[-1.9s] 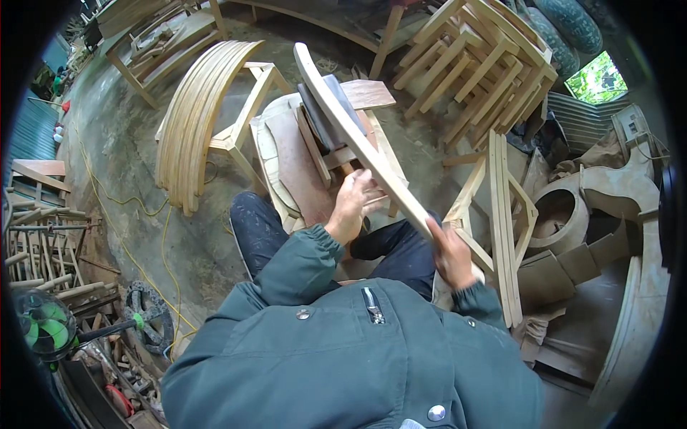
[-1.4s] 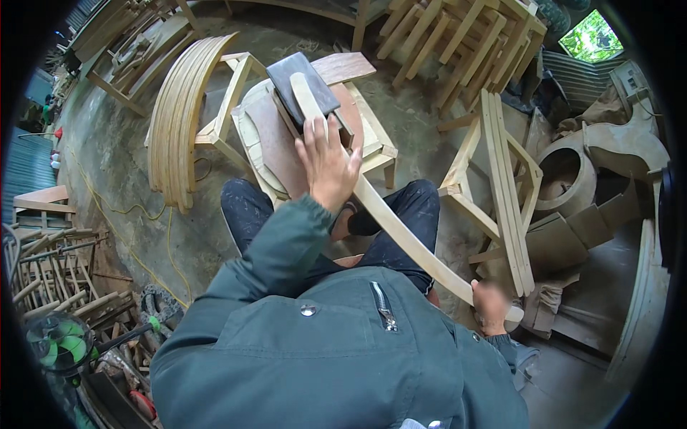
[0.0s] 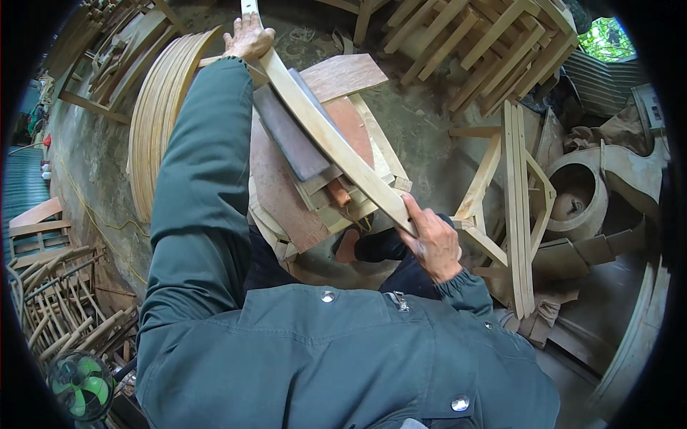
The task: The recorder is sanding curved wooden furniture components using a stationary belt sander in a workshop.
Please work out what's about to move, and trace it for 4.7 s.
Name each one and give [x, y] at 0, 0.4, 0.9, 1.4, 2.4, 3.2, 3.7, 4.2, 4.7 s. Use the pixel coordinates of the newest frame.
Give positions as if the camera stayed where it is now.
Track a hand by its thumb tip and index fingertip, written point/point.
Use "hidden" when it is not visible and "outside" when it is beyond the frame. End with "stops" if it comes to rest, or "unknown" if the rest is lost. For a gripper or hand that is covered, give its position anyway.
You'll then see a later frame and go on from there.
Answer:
pale curved wooden slat: [322, 134] [334, 161] [351, 252] [356, 237] [347, 246] [377, 241] [367, 273] [463, 209] [495, 225]
left hand: [266, 28]/[251, 12] [287, 67]/[264, 43] [357, 229]/[320, 207] [223, 209]/[248, 212] [187, 240]/[249, 237] [335, 246]/[354, 226] [366, 245]/[381, 250] [475, 279]/[472, 253] [433, 261]/[435, 247]
right hand: [402, 232]/[407, 193] [421, 271]/[429, 242] [455, 349]/[464, 338] [482, 318]/[489, 310] [469, 313]/[476, 308] [479, 307]/[487, 305] [446, 334]/[453, 322] [456, 339]/[466, 337] [487, 329]/[497, 328]

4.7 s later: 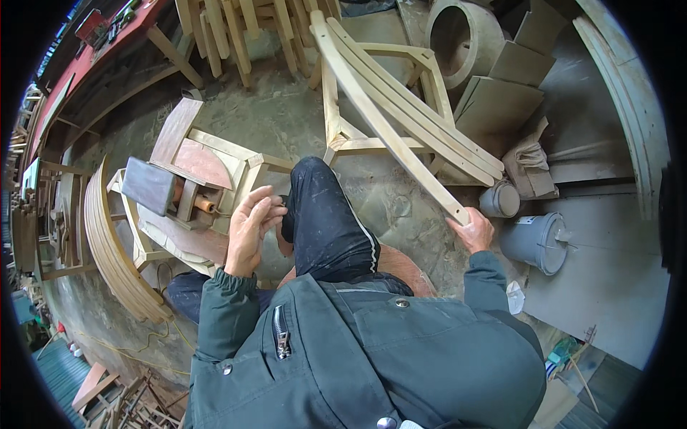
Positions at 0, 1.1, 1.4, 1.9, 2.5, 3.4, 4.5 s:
yellowish curved wooden slat: [114, 238] [114, 238] [114, 238] [114, 238] [114, 238] [128, 237] [132, 223]
left hand: [266, 200]/[270, 188] [267, 217]/[269, 207] [258, 221]/[260, 211] [259, 222]/[261, 212] [163, 281]/[158, 277] [161, 292]/[164, 284] [135, 245]/[125, 226]
right hand: [450, 219]/[463, 210] [396, 146]/[409, 122] [389, 143]/[391, 125] [398, 145]/[405, 126] [404, 177]/[407, 162] [359, 179]/[354, 164] [234, 232]/[225, 192]

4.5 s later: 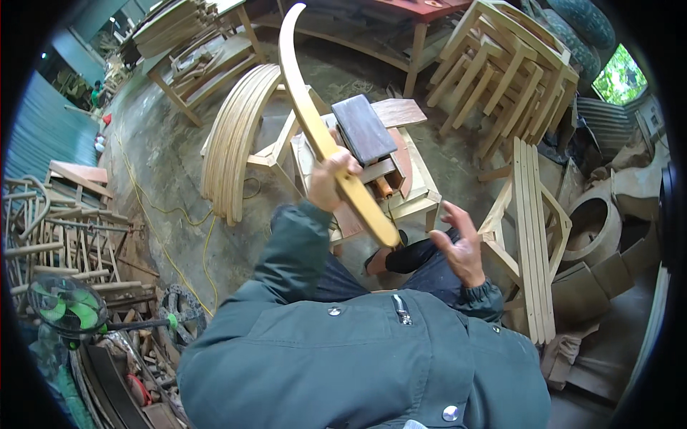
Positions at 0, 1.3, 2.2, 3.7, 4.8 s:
yellowish curved wooden slat: [317, 134] [405, 230] [382, 225] [375, 207] [401, 211]
left hand: [345, 157]/[336, 133] [372, 144]/[345, 121] [347, 112]/[334, 94] [338, 96]/[326, 80] [376, 141]/[357, 119]
right hand: [432, 234]/[447, 205] [471, 325]/[482, 309] [463, 311]/[474, 287] [468, 295]/[477, 272] [474, 312]/[478, 287]

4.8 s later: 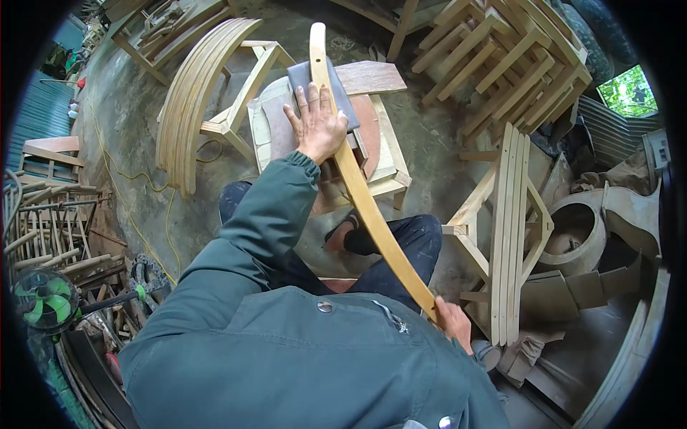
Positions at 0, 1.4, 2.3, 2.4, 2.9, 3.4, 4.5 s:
yellowish curved wooden slat: [362, 198] [328, 92] [340, 156] [345, 164] [319, 102] [299, 54] [318, 88]
left hand: [339, 115]/[319, 87] [322, 44]/[309, 26] [348, 127]/[327, 95] [353, 135]/[332, 101] [322, 65]/[307, 43] [303, 33]/[293, 21] [328, 68]/[310, 43]
right hand: [431, 318]/[438, 296] [364, 186]/[367, 156] [388, 276]/[389, 254] [392, 283]/[390, 264] [354, 199]/[349, 175] [324, 115]/[317, 95] [351, 177]/[344, 152]

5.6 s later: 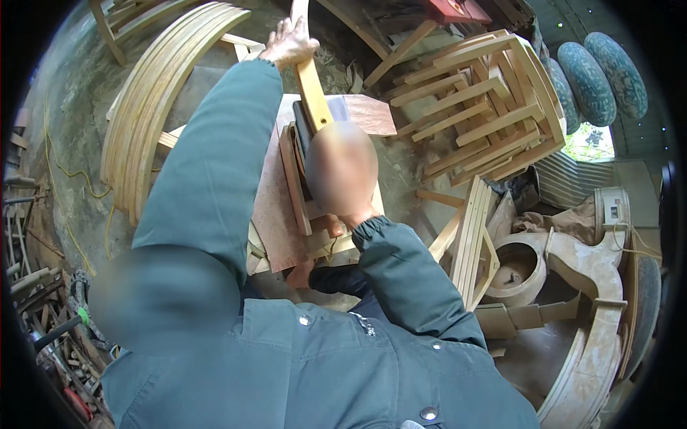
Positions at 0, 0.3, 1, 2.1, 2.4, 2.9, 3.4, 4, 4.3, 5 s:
yellowish curved wooden slat: [306, 73] [318, 118] [350, 227] [326, 150] [341, 201] [360, 290] [342, 247] [330, 150] [349, 215] [396, 275]
left hand: [312, 41]/[299, 15] [321, 81]/[303, 49] [352, 180]/[336, 136] [315, 66]/[304, 35] [327, 101]/[315, 65] [350, 225]/[337, 184] [324, 159]/[309, 118] [325, 78]/[316, 46] [342, 148]/[332, 108] [393, 234]/[386, 195]
right hand: [330, 159]/[325, 133] [351, 220]/[348, 194] [393, 339]/[391, 330] [368, 263]/[372, 233] [391, 319]/[393, 297] [412, 378]/[413, 359] [404, 349]/[405, 323] [381, 283]/[387, 246] [400, 327]/[404, 301] [400, 374]/[410, 351]

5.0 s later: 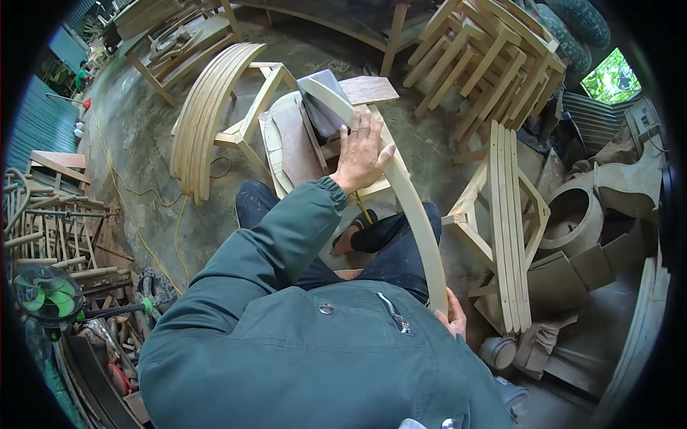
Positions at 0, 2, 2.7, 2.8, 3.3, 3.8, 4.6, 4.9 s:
yellowish curved wooden slat: [403, 184] [376, 144] [366, 211] [360, 201] [367, 208] [351, 178] [347, 165] [341, 149]
left hand: [389, 147]/[373, 118] [352, 70]/[358, 76] [332, 110]/[319, 92] [325, 102]/[314, 84] [331, 109]/[320, 89] [311, 74]/[304, 58] [311, 69]/[303, 54] [309, 57]/[302, 42]
right hand: [437, 312]/[448, 286] [435, 274]/[452, 257] [443, 320]/[454, 299] [439, 313]/[449, 291] [444, 320]/[454, 298] [424, 280]/[434, 254] [427, 279]/[427, 247] [406, 247]/[408, 212]

